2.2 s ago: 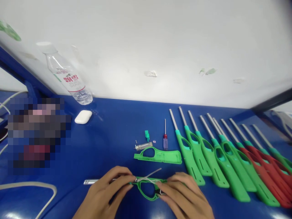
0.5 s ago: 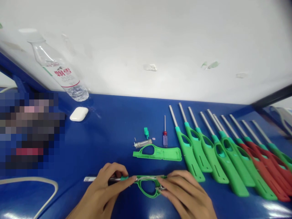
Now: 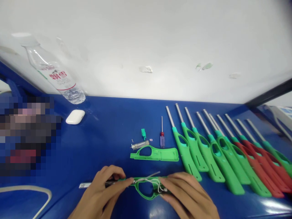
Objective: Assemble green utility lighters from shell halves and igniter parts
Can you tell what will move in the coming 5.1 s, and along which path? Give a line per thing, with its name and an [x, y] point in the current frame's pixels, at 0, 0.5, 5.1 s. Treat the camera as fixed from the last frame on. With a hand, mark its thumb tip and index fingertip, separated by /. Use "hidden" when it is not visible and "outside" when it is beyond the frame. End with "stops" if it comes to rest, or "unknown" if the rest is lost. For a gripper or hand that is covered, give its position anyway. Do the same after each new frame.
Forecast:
teal plastic trigger: [143, 133] [143, 133] [153, 190]
left hand: [121, 183]/[135, 178] [123, 166]/[131, 158] [131, 188]/[147, 185]
right hand: [166, 192]/[158, 180] [168, 193]/[163, 187] [164, 184]/[165, 190]

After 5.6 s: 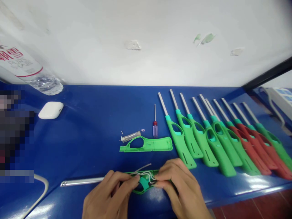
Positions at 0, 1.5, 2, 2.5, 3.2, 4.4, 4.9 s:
metal lighter tube with teal collar: [95, 181] [96, 179] hidden hidden [92, 175] [95, 175] [81, 180]
right hand: [157, 176]/[156, 181] [158, 178]/[156, 187] [158, 185]/[154, 185] [157, 185]/[154, 187] [156, 184]/[152, 185] [157, 183]/[154, 193] [168, 185]/[160, 191]

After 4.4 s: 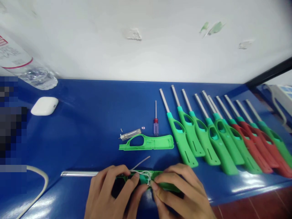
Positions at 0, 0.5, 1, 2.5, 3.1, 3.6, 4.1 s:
metal lighter tube with teal collar: [93, 174] [77, 182] [89, 177] [97, 176] [95, 179] [98, 177] hidden
left hand: [135, 179]/[138, 176] [128, 173]/[131, 162] [110, 178]/[116, 165] [97, 184]/[121, 175] [93, 187]/[123, 175] [100, 184]/[118, 172] unknown
right hand: [158, 182]/[155, 193] [169, 184]/[162, 191] [157, 187]/[154, 183] [158, 183]/[152, 180] stops

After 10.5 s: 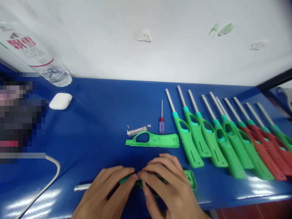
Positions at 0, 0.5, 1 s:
metal lighter tube with teal collar: hidden [85, 187] [107, 185]
right hand: [150, 178]/[139, 179] [142, 175]/[139, 178] [140, 181]/[138, 183]

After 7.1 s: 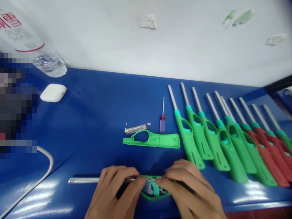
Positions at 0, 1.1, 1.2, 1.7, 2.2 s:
green lighter shell half with wired igniter: [162, 189] [166, 183] stops
metal lighter tube with teal collar: [95, 180] [81, 181] [100, 184] stops
clear fuel tank: [136, 129] [136, 129] [136, 129] [128, 130] [209, 136]
left hand: [127, 181]/[144, 181] [126, 172]/[139, 167] [119, 158]/[128, 147] [107, 115]/[118, 114] [140, 121]/[148, 122]
right hand: [172, 182]/[158, 184] [175, 165]/[159, 159] [165, 156]/[152, 144] [134, 128]/[130, 126] [208, 143]/[209, 140]

